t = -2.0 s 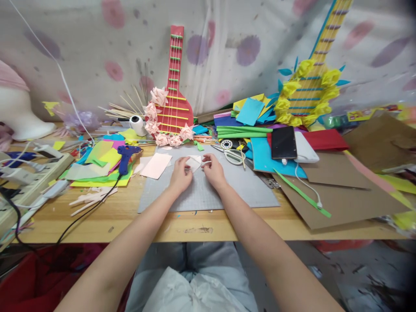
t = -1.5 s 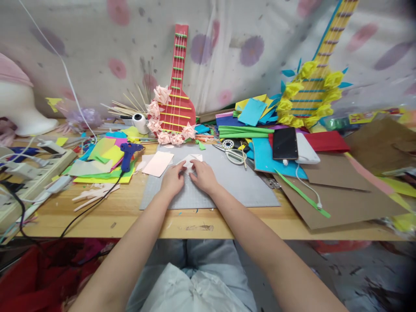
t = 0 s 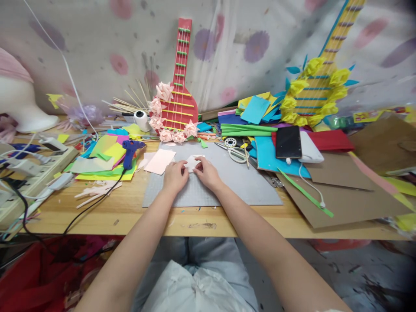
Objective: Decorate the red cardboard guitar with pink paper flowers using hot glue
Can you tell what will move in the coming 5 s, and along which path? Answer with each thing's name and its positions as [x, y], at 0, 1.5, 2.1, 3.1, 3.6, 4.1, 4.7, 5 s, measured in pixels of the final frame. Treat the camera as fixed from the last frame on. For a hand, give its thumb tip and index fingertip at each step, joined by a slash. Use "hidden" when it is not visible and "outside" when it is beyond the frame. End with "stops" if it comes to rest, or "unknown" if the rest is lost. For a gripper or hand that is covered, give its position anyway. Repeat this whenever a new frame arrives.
left hand: [186, 169]/[188, 163] [189, 170]/[190, 167] [190, 171]/[190, 170] [187, 162]/[189, 154] [197, 161]/[194, 153] [186, 155]/[186, 149] [190, 168]/[194, 163] [191, 167]/[194, 158]
right hand: [195, 170]/[194, 161] [196, 168]/[195, 167] [197, 169]/[194, 167] [207, 166]/[202, 157] [207, 166]/[203, 158] [204, 169]/[197, 160] [199, 169]/[195, 162] [199, 170]/[195, 162]

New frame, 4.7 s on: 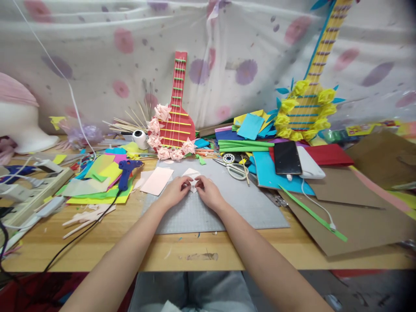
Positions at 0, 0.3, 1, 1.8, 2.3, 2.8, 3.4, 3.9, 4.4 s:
left hand: [188, 187]/[193, 182] [190, 186]/[193, 177] [190, 184]/[193, 175] [192, 189]/[188, 185] [184, 185]/[186, 184] [180, 185]/[185, 178] [184, 173]/[187, 174] [185, 187]/[187, 187] [183, 187]/[185, 187]
right hand: [198, 188]/[194, 181] [198, 189]/[194, 180] [197, 188]/[193, 181] [196, 190]/[194, 180] [197, 190]/[194, 179] [194, 188]/[193, 179] [198, 189]/[197, 176] [205, 187]/[199, 174] [203, 186]/[196, 178]

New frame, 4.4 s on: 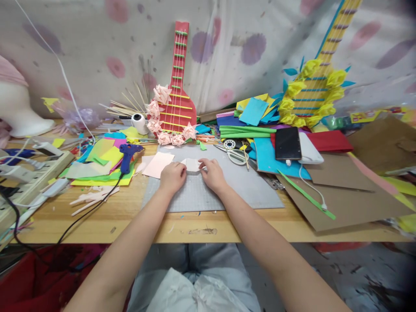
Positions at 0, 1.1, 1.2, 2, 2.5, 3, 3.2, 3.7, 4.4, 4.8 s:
left hand: [183, 171]/[186, 171] [185, 169]/[182, 163] [185, 170]/[182, 162] [186, 170]/[188, 170] [182, 171]/[188, 170] [176, 167]/[183, 159] [180, 161]/[182, 154] [193, 169]/[196, 159] [194, 172]/[190, 159] [182, 173]/[185, 159]

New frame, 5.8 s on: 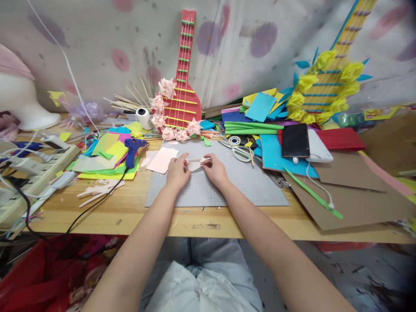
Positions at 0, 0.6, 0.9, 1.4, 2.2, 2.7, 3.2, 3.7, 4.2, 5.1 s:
left hand: [186, 169]/[189, 154] [185, 169]/[188, 156] [187, 170]/[187, 157] [189, 165]/[186, 158] [188, 166]/[188, 158] [195, 167]/[193, 166] [191, 167]/[194, 167] [188, 164]/[195, 160] [192, 162]/[195, 157] [191, 167]/[195, 165]

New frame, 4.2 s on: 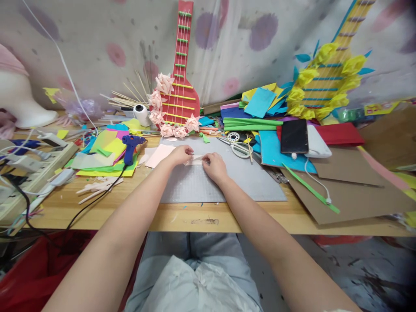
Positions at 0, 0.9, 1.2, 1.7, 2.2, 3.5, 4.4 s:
pale pink folded paper: [196, 159] [197, 162] [196, 161] [191, 160] [189, 155] stops
left hand: [191, 158]/[194, 154] [189, 164]/[193, 162] [191, 163]/[193, 163] [189, 164]/[189, 151] [192, 152]/[190, 153] [185, 150]/[184, 156] [193, 159]/[187, 154]
right hand: [204, 161]/[202, 160] [205, 161]/[201, 160] [202, 159]/[201, 161] [201, 163]/[197, 155] [197, 158]/[200, 151] [195, 161]/[197, 158] [194, 160]/[197, 157]

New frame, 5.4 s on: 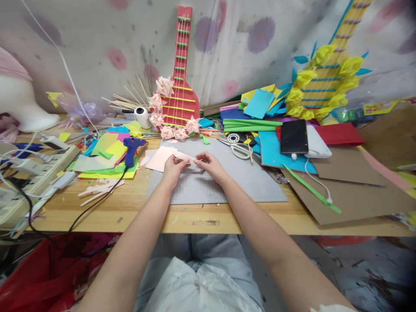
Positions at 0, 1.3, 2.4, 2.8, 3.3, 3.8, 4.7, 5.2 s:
left hand: [190, 160]/[184, 157] [191, 161]/[185, 158] [178, 154]/[167, 150] [180, 155]/[173, 150] [178, 154]/[171, 153] [185, 157]/[178, 156] [185, 158]/[174, 157] [181, 158]/[173, 156]
right hand: [192, 162]/[195, 160] [193, 162]/[195, 164] [190, 165]/[193, 169] [191, 164]/[193, 169] [191, 165]/[194, 169] [191, 163]/[194, 168] [194, 162]/[196, 165] [200, 158]/[204, 162]

